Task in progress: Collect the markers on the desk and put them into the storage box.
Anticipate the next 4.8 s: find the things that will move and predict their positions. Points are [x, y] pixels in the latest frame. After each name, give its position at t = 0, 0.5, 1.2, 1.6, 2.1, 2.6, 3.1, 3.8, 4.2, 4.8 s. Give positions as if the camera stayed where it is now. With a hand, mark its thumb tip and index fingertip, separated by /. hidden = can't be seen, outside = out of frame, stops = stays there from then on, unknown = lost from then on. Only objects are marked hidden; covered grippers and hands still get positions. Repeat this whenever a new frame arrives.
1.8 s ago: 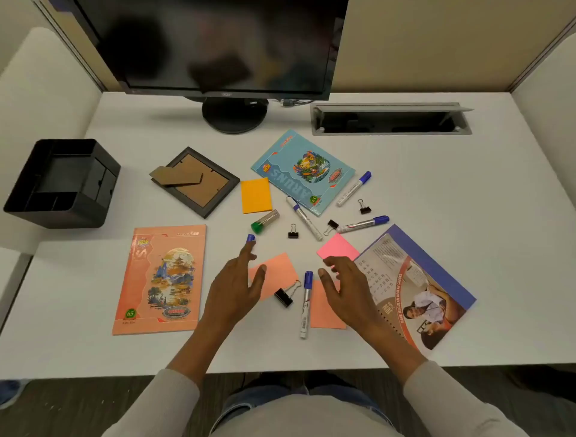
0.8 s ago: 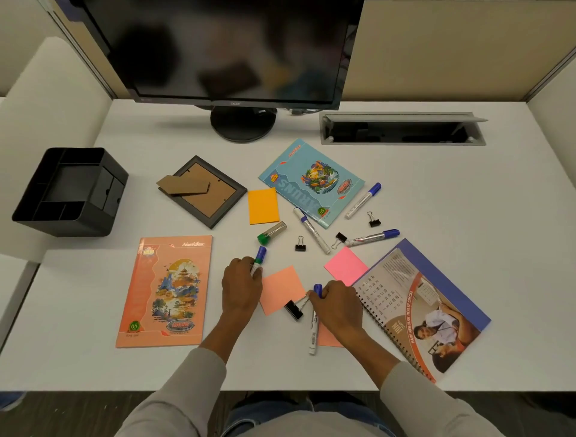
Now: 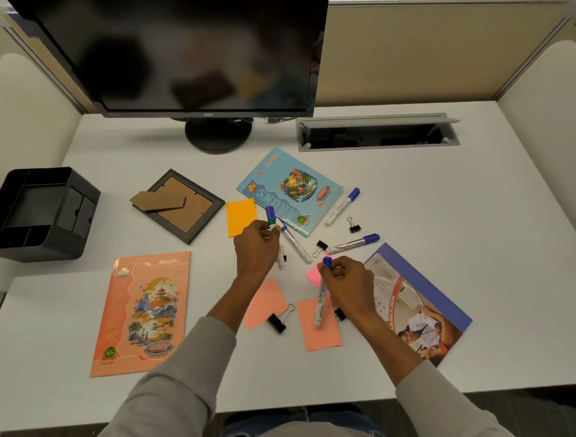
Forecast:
blue-capped marker with green band: [276, 236] [301, 237] [310, 231] [310, 228] [307, 231] [305, 235] [304, 236] [299, 216] [250, 217] [235, 240]
blue-capped white marker: [322, 291] [353, 276] [355, 250] [353, 249] [358, 250] [363, 243] [362, 240] [340, 235] [303, 240] [272, 246]
white marker with blue tip: [295, 242] [295, 242] [295, 242] [301, 246] [298, 248] [295, 250] [293, 248] [288, 224] [247, 227] [221, 244]
blue-capped white marker: [354, 244] [354, 244] [354, 244] [350, 243] [354, 246] [359, 238] [359, 232] [334, 228] [296, 234] [265, 242]
left hand: [275, 226]/[267, 224] [295, 227]/[288, 238] [292, 225]/[278, 227] [300, 216]/[274, 225] [297, 220]/[276, 229] [297, 223]/[281, 232] [295, 218]/[280, 227] [290, 218]/[283, 207] [251, 225]/[245, 215] [229, 239]/[222, 231]
right hand: [319, 261]/[326, 269] [356, 249]/[359, 269] [369, 233]/[374, 239] [362, 228]/[374, 233] [361, 233]/[371, 236] [365, 225]/[378, 221] [366, 221]/[379, 215] [339, 222]/[349, 204] [297, 230]/[302, 217] [265, 236]/[267, 216]

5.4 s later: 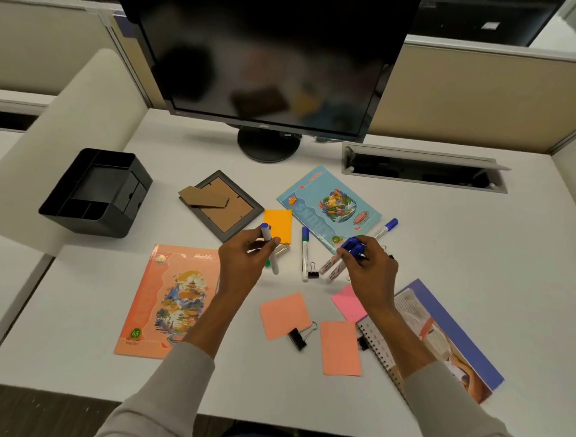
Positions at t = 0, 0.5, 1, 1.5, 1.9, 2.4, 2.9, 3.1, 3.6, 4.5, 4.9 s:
blue-capped marker with green band: [305, 253] [305, 253] [322, 245] [318, 246] [315, 242] [291, 222] [180, 199] [131, 192] [39, 178] [35, 186] [55, 191]
blue-capped white marker: [346, 262] [359, 268] [365, 280] [364, 286] [361, 282] [331, 261] [249, 208] [212, 191] [118, 173] [99, 195] [107, 200]
white marker with blue tip: [270, 247] [300, 246] [305, 252] [302, 252] [301, 251] [281, 231] [175, 204] [126, 199] [24, 185] outside [16, 192]
blue-capped white marker: [337, 257] [354, 260] [363, 271] [360, 278] [357, 275] [328, 253] [243, 202] [206, 185] [111, 167] [93, 195] [94, 200]
left hand: [276, 240]/[271, 233] [306, 230]/[298, 221] [314, 233]/[302, 242] [311, 238]/[294, 232] [310, 237]/[299, 237] [286, 219]/[283, 214] [187, 196]/[167, 168] [140, 188]/[126, 171] [40, 174]/[19, 162] [16, 178]/outside [32, 185]/[11, 174]
right hand: [341, 250]/[351, 240] [363, 251]/[375, 243] [379, 263]/[384, 262] [377, 272]/[378, 272] [373, 266]/[373, 267] [341, 242]/[342, 241] [250, 185]/[260, 177] [205, 167]/[215, 161] [101, 152]/[109, 143] [74, 197]/[83, 183] [86, 202]/[92, 187]

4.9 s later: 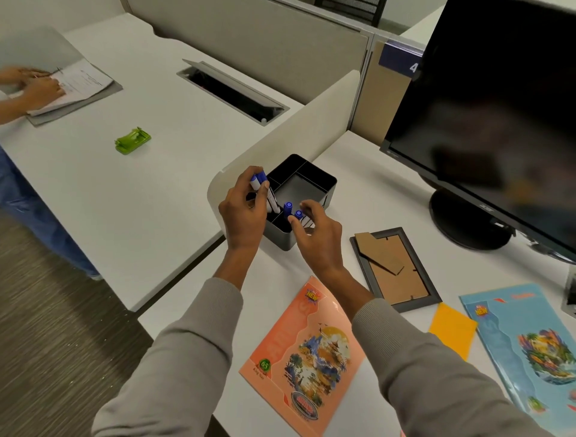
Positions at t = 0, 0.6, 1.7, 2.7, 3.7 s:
blue-capped marker with green band: [270, 192] [267, 197] [258, 199] stops
white marker with blue tip: [261, 193] [262, 202] [275, 216] stops
left hand: [267, 186]/[257, 169] [273, 205]/[268, 191] [505, 281]/[480, 253] [551, 412]/[533, 364] [556, 400]/[541, 353]
right hand: [292, 217]/[301, 203] [335, 279]/[333, 269] outside outside outside

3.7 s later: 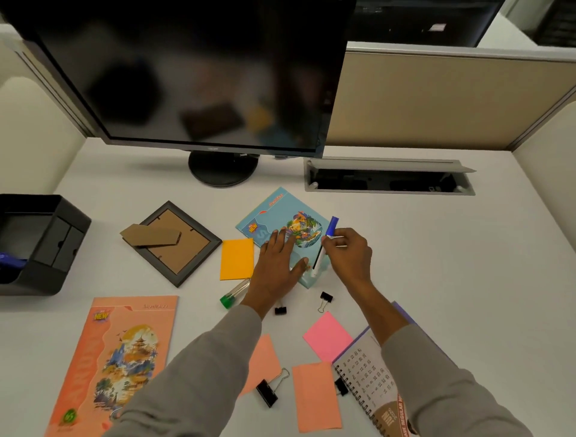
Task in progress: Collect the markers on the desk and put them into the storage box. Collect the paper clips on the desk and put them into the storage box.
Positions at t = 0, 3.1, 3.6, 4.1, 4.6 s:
blue-capped white marker: [324, 246] outside stops
left hand: [305, 255]/[290, 231] [119, 293]/[106, 282] [128, 276]/[114, 265] [247, 286]/[244, 274] [281, 329]/[280, 308]
right hand: [324, 237]/[331, 236] [111, 262]/[115, 254] [260, 263]/[264, 261] [314, 298]/[317, 295] [327, 322]/[330, 313]

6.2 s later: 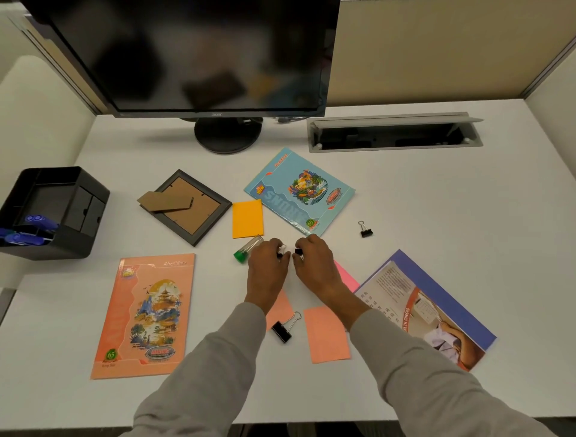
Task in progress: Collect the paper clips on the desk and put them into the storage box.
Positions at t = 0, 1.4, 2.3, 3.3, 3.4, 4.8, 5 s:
small black binder clip: [299, 251] [291, 260] stops
small black binder clip: [365, 231] [297, 256] stops
large black binder clip: [283, 331] [284, 335] [276, 270] [273, 267] stops
black binder clip: [349, 325] [349, 325] [349, 325] [346, 325] [346, 324] [297, 261] [298, 261]
left hand: [288, 251]/[282, 245] [299, 343]/[289, 317] [281, 277]/[276, 264] [281, 272]/[269, 259] [280, 272]/[269, 259] [285, 260]/[273, 239] [286, 264]/[273, 242]
right hand: [296, 252]/[298, 249] [288, 264]/[290, 258] [349, 306]/[344, 298] [351, 343]/[349, 335] [351, 350]/[348, 333] [296, 267]/[296, 257] [295, 269]/[296, 255]

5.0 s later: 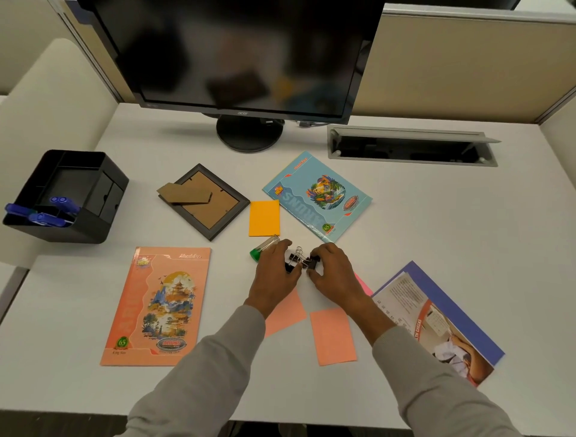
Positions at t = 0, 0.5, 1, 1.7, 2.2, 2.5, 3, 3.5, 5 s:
small black binder clip: [294, 257] [294, 257] [294, 257] [302, 257] [297, 251] [308, 255] [325, 261] [332, 261] [240, 227]
small black binder clip: [307, 262] [307, 262] [307, 259] [317, 260] [322, 256] [323, 258] [325, 261] [332, 261] [238, 226]
small black binder clip: [314, 259] [312, 259] [309, 258] [320, 257] [324, 253] [325, 256] [325, 261] [332, 261] [238, 226]
large black binder clip: [289, 267] [278, 266] hidden hidden [307, 270] [307, 270] [308, 270] [308, 269] [264, 269]
black binder clip: [312, 264] [311, 266] [309, 262] [319, 263] [322, 258] [323, 259] [325, 261] [332, 261] [240, 227]
left hand: [301, 266]/[290, 243] [287, 269]/[276, 248] [298, 262]/[297, 239] [304, 258]/[302, 249] [307, 255]/[304, 241] [321, 256]/[319, 241] [314, 256]/[308, 238] [315, 270]/[305, 265] [220, 230]/[209, 220]
right hand: [310, 271]/[311, 258] [299, 269]/[311, 251] [303, 263]/[303, 256] [314, 266]/[316, 258] [317, 262]/[319, 252] [326, 257]/[318, 251] [330, 246]/[317, 249] [332, 247]/[322, 251] [234, 213]/[231, 215]

